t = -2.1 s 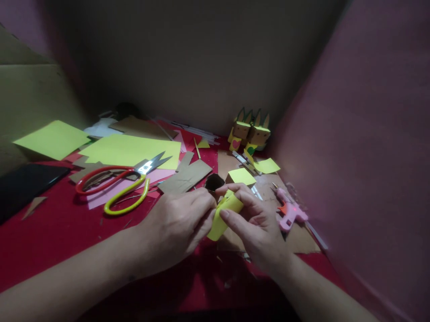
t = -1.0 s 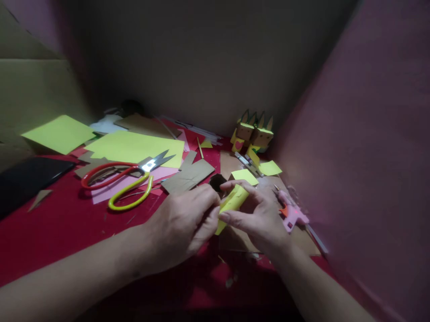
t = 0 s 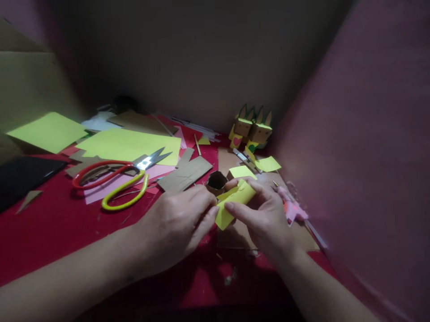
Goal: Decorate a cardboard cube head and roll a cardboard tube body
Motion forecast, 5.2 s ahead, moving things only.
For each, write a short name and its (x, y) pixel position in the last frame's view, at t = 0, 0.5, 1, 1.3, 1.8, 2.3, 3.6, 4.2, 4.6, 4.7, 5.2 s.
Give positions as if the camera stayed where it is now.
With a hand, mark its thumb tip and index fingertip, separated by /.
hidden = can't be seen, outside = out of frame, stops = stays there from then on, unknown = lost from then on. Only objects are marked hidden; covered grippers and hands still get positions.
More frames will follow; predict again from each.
yellow paper tube: (234, 203) (230, 211) (232, 209) (229, 211) (228, 213) (231, 209) (231, 213) (233, 213) (233, 214) stops
left hand: (215, 207)/(215, 214) (211, 208)/(208, 223) (213, 209)/(214, 220) (211, 213)/(207, 225) (214, 216)/(207, 222) (221, 211)/(208, 223) (211, 218)/(205, 230) (212, 218)/(204, 233) (207, 212)/(203, 224) (208, 211)/(204, 223) (213, 207)/(207, 219)
right hand: (224, 203)/(229, 191) (222, 211)/(223, 201) (223, 208)/(225, 199) (220, 212)/(220, 203) (221, 215)/(220, 198) (224, 209)/(226, 192) (225, 216)/(223, 195) (227, 215)/(226, 195) (232, 215)/(227, 193) (233, 214)/(227, 193) (237, 212)/(230, 198)

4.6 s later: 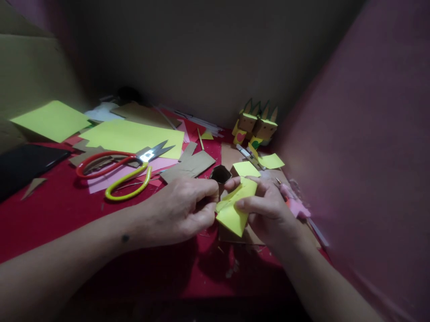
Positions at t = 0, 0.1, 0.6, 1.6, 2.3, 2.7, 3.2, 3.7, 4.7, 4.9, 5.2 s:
yellow paper tube: (237, 207) (238, 208) (240, 210) (242, 221) (256, 219) (241, 236) (228, 188) (228, 187) (227, 187) (226, 188) (223, 185)
torn yellow paper scrap: hidden hidden hidden (226, 197) (209, 205) (200, 212) stops
left hand: (211, 205)/(206, 217) (211, 204)/(208, 216) (217, 200)/(211, 211) (215, 195)/(211, 210) (207, 200)/(212, 208) (229, 217)/(224, 207) (214, 181)/(193, 182) (217, 181)/(196, 188) (217, 180)/(197, 186) (216, 182)/(201, 189) (212, 177)/(206, 166)
right hand: (236, 208)/(231, 186) (237, 207)/(231, 187) (241, 205)/(234, 192) (242, 215)/(231, 199) (255, 198)/(239, 200) (245, 209)/(228, 200) (262, 189)/(257, 207) (251, 192)/(250, 223) (245, 198)/(244, 216) (251, 183)/(248, 212) (242, 187)/(238, 207)

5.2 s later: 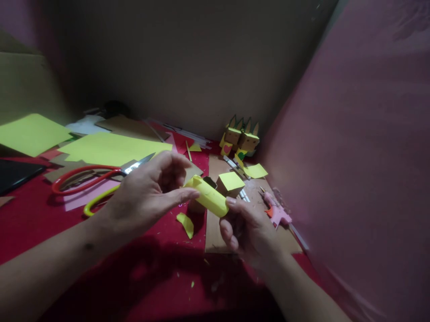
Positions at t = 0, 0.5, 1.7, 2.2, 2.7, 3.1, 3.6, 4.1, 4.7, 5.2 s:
yellow paper tube: (208, 196) (201, 195) (192, 199) (160, 251) (173, 229) (171, 234) (171, 238) (174, 243) (177, 244) (176, 251)
left hand: (197, 189)/(192, 179) (207, 216)/(210, 219) (202, 217)/(203, 220) (183, 227)/(195, 206) (177, 216)/(195, 204) (180, 220)/(192, 207) (175, 225)/(189, 215) (177, 229)/(189, 219) (176, 231)/(169, 244) (176, 228)/(159, 252)
right hand: (226, 197)/(223, 217) (221, 196)/(216, 231) (215, 198)/(206, 240) (179, 218)/(187, 238) (186, 216)/(187, 206) (186, 222)/(185, 217) (181, 225)/(182, 215) (188, 224)/(183, 218) (188, 224)/(184, 222) (183, 230)/(178, 231)

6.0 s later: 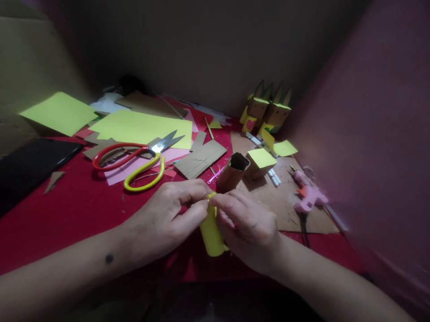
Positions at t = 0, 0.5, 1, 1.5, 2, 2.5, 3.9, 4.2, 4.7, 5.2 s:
yellow paper tube: (211, 228) (198, 238) (194, 241) (207, 231) (191, 232) (186, 232) (193, 225) (192, 229) (182, 241) (178, 244)
left hand: (211, 199)/(212, 221) (210, 203)/(214, 224) (208, 202)/(210, 221) (205, 194)/(207, 211) (204, 194)/(209, 208) (210, 196)/(213, 201) (217, 201)/(215, 199) (216, 202)/(210, 203) unknown
right hand: (222, 210)/(206, 209) (219, 206)/(210, 216) (228, 209)/(217, 222) (236, 197)/(237, 208) (221, 225)/(211, 219) (208, 221)/(205, 219) (206, 224)/(204, 234) (207, 222)/(204, 239) (204, 230)/(189, 221) (193, 238)/(178, 241)

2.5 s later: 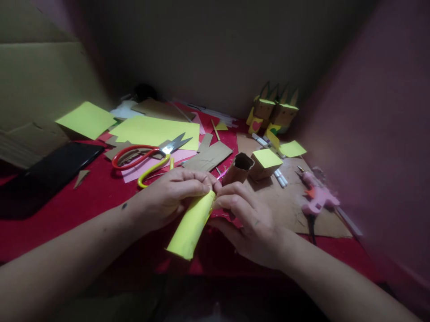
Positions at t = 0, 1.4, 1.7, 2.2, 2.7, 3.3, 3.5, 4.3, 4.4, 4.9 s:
yellow paper tube: (191, 224) (198, 219) (197, 223) (188, 232) (184, 236) (218, 205) (242, 182) (234, 202) (234, 202) (231, 202)
right hand: (212, 216)/(209, 214) (211, 219)/(208, 228) (211, 217)/(209, 233) (208, 223)/(194, 215) (198, 231)/(184, 233) (227, 211)/(205, 196) (241, 190)/(234, 165) (214, 206)/(216, 176) (214, 207)/(216, 176) (216, 210)/(212, 179)

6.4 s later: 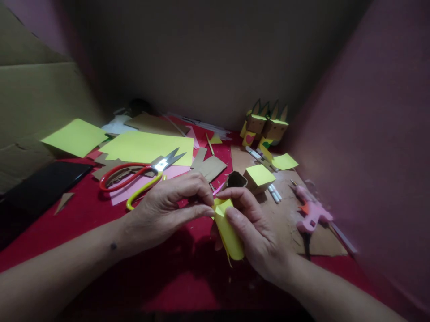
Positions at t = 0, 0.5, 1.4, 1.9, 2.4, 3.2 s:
yellow paper tube: (228, 229) (219, 242) (219, 238) (211, 238) (209, 241) (204, 243)
left hand: (213, 206)/(212, 212) (215, 209)/(210, 210) (209, 228)/(207, 241) (205, 219)/(206, 230) (208, 226)/(200, 232) (179, 195)/(180, 211)
right hand: (225, 207)/(217, 202) (221, 204)/(227, 217) (217, 205)/(225, 216) (217, 214)/(223, 217) (214, 218)/(220, 223) (212, 220)/(217, 224)

